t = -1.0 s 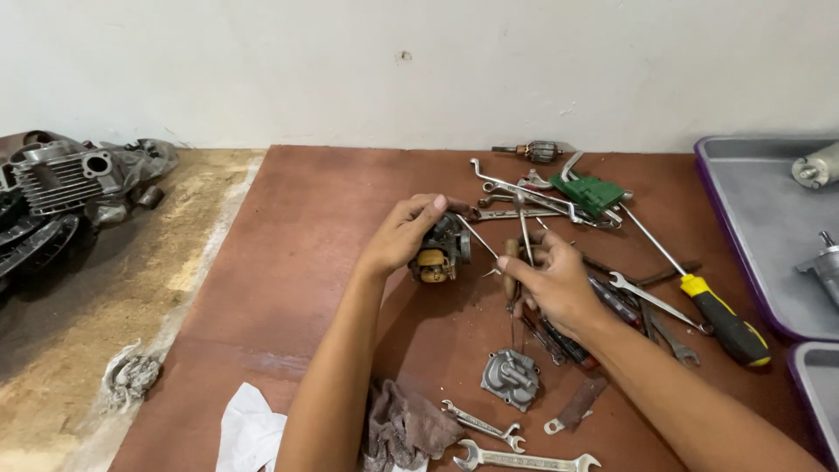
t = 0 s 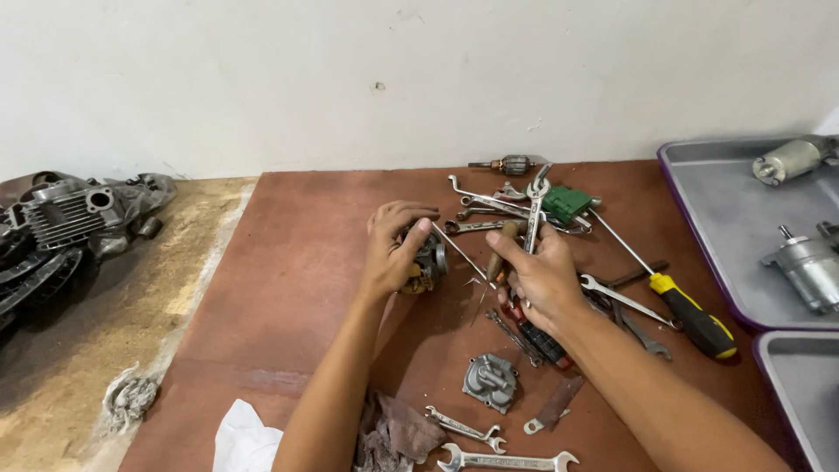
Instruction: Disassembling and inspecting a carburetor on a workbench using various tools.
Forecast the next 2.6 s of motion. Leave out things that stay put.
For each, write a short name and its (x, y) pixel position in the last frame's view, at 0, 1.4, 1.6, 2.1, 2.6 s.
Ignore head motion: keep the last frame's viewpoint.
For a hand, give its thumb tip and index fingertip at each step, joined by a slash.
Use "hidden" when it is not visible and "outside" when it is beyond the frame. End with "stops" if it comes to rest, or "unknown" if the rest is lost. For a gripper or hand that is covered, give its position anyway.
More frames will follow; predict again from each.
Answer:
metal pliers: (532, 220) (480, 246) (490, 239) (468, 267) (462, 276)
left hand: (425, 218)/(436, 215) (434, 225)/(426, 246) (433, 224)/(425, 247) (433, 228)/(431, 244) (432, 227)/(423, 249)
right hand: (490, 231)/(507, 235) (467, 264)/(486, 229) (474, 257)/(489, 227) (468, 292)/(471, 284) (457, 295)/(466, 293)

